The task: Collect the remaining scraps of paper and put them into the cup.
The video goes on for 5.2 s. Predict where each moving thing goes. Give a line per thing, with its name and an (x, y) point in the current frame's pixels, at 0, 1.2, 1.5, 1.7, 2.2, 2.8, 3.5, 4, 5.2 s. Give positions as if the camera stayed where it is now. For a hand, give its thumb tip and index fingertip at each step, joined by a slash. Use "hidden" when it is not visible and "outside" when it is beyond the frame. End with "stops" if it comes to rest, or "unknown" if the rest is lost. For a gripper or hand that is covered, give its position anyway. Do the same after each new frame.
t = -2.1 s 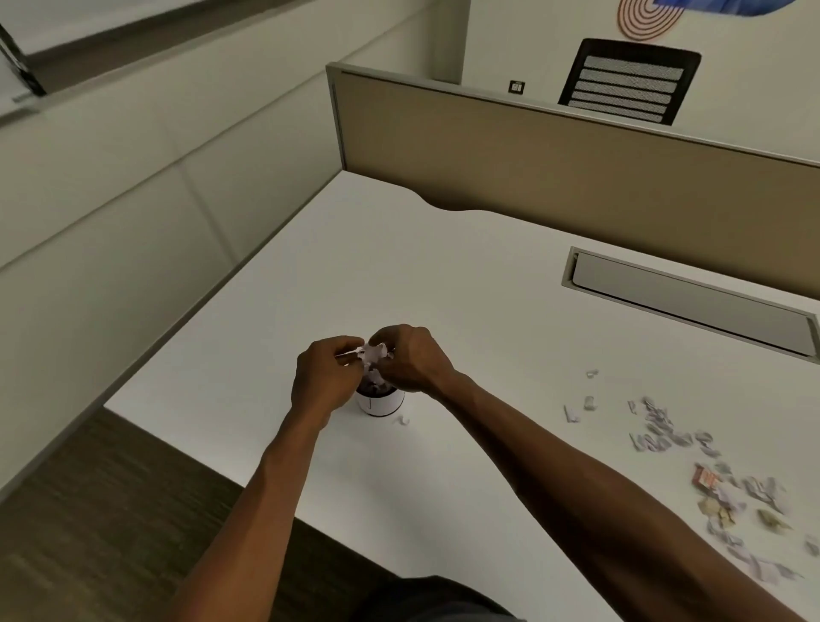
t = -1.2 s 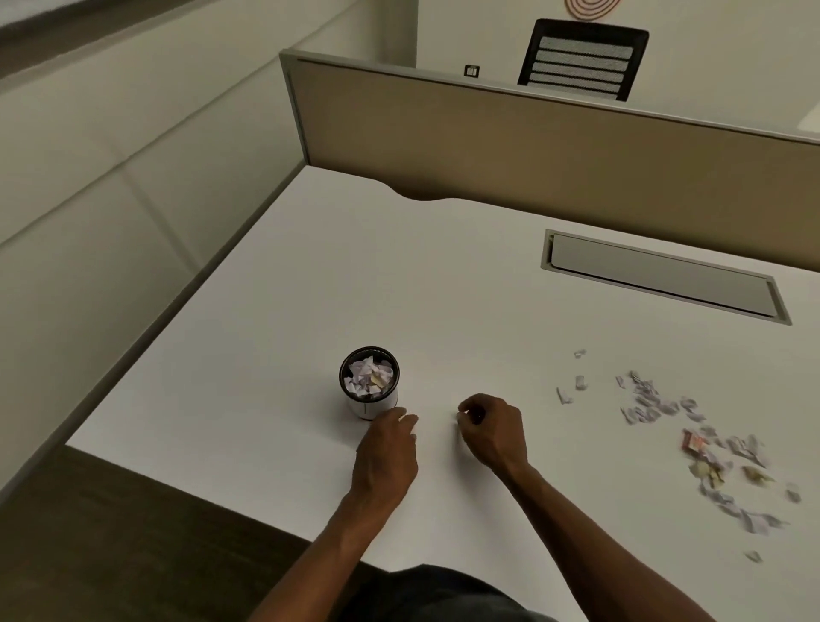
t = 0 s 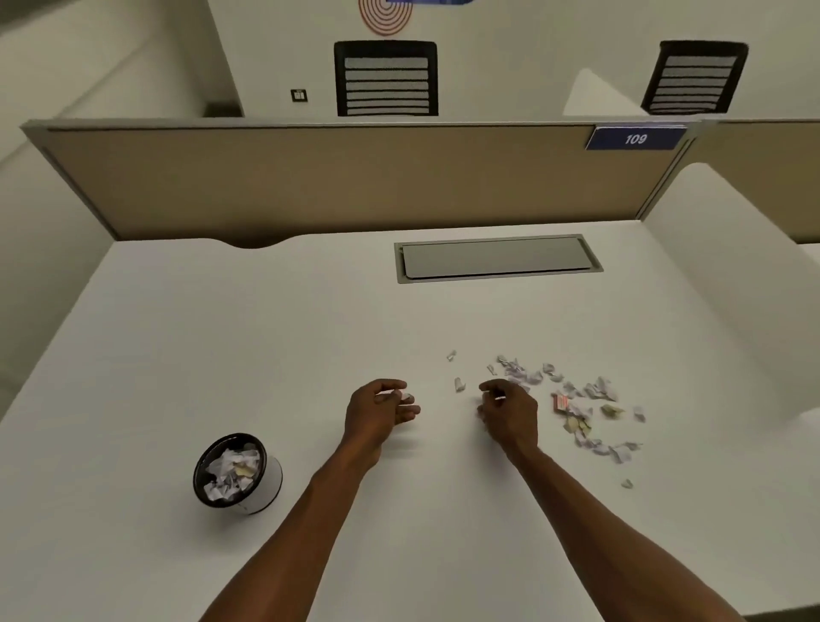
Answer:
bunch of white paper scraps: (515, 372) (515, 372) (515, 380) (512, 381) (507, 377) (505, 386) (432, 405) (248, 439) (234, 469)
left hand: (394, 396)/(405, 393) (472, 360)/(479, 357) (485, 367)/(490, 371) (496, 368)/(494, 374) (496, 353)/(506, 352) (500, 375)/(501, 383) (427, 406)/(424, 393) (240, 442)/(232, 427) (398, 430)/(393, 405)
right hand: (490, 396)/(477, 389) (539, 393)/(537, 390) (513, 392)/(530, 386) (500, 394)/(520, 378) (514, 397)/(506, 405) (513, 394)/(505, 395) (436, 406)/(425, 402) (255, 428)/(249, 429) (409, 418)/(406, 388)

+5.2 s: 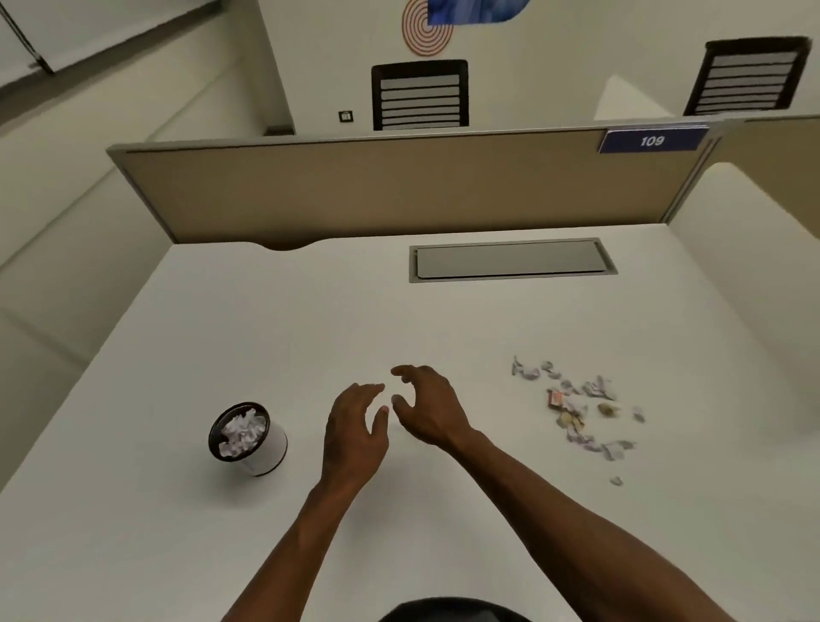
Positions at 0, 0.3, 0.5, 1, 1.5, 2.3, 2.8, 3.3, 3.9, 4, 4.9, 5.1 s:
orange and white paper scraps: (575, 423) (575, 423) (575, 423) (575, 423) (589, 434) (587, 437) (557, 429) (463, 398) (290, 394) (265, 399) (237, 427) hidden
left hand: (384, 408)/(382, 386) (441, 410)/(438, 385) (480, 417)/(477, 389) (564, 431)/(556, 389) (588, 449)/(584, 396) (577, 441)/(584, 433) (558, 436)/(557, 422) (468, 401)/(461, 390) (297, 390)/(286, 387) (275, 396)/(262, 392) (228, 440)/(208, 415) (238, 446)/(237, 418)
right hand: (395, 398)/(396, 371) (461, 402)/(467, 370) (502, 416)/(510, 385) (611, 446)/(623, 421) (608, 478)/(614, 449) (587, 447)/(580, 438) (557, 433)/(560, 427) (467, 404)/(466, 395) (296, 400)/(295, 389) (275, 406)/(272, 393) (258, 413)/(238, 390) (255, 435)/(236, 417)

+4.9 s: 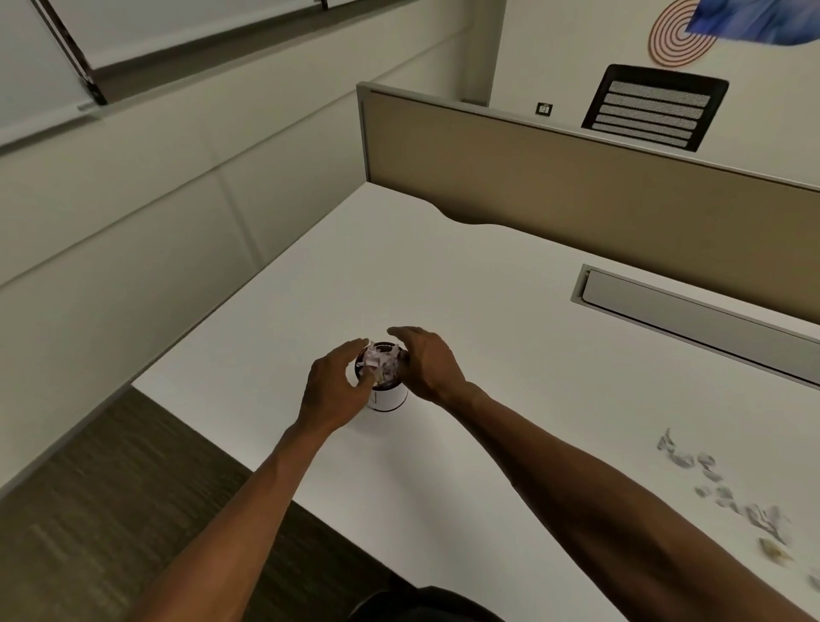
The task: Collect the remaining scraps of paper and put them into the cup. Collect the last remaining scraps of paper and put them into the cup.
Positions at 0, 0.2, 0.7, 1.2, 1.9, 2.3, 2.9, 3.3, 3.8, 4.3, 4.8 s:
white and yellowish paper scraps: (728, 494) (728, 494) (728, 494) (728, 494) (728, 494) (728, 494) (728, 494) (728, 494) (712, 487) (683, 482) (696, 506)
left hand: (373, 370)/(364, 341) (378, 379)/(384, 355) (376, 381)/(386, 362) (428, 376)/(427, 346) (535, 421)/(528, 398) (490, 416)/(495, 398) (523, 418)/(530, 416) (637, 425)/(641, 424) (679, 436)/(691, 426) (676, 479)/(680, 462) (680, 506)/(672, 449)
right hand: (404, 360)/(394, 331) (394, 377)/(383, 353) (388, 373)/(384, 360) (438, 376)/(453, 343) (615, 453)/(638, 427) (654, 488)/(680, 464) (690, 499)/(716, 480) (698, 503)/(712, 486) (690, 508)/(697, 493) (686, 496)/(702, 467) (781, 552)/(777, 516)

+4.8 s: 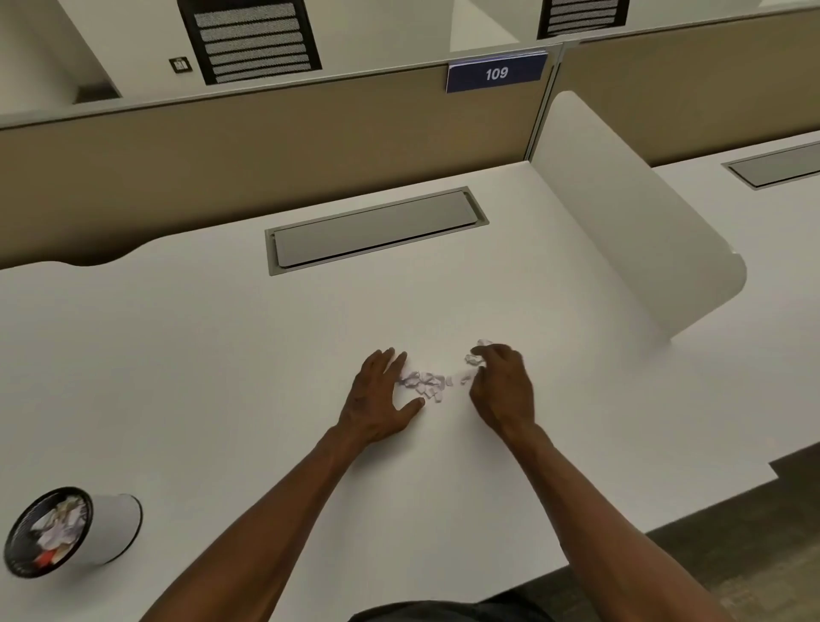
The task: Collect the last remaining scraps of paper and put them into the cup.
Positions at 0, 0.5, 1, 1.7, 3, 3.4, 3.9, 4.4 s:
white and yellowish paper scraps: (443, 377) (450, 378) (434, 380) (429, 391) (403, 407) (354, 405) (176, 419) (3, 519)
left hand: (421, 399)/(401, 353) (429, 408)/(408, 355) (420, 410)/(397, 356) (432, 422)/(403, 360) (397, 420)/(396, 422) (359, 422)/(351, 416) (182, 445)/(177, 433) (20, 535)/(10, 535)
right hand: (488, 375)/(476, 351) (503, 391)/(495, 350) (472, 386)/(464, 367) (441, 416)/(442, 370) (412, 419)/(414, 422) (365, 423)/(361, 415) (196, 436)/(195, 425) (32, 529)/(38, 508)

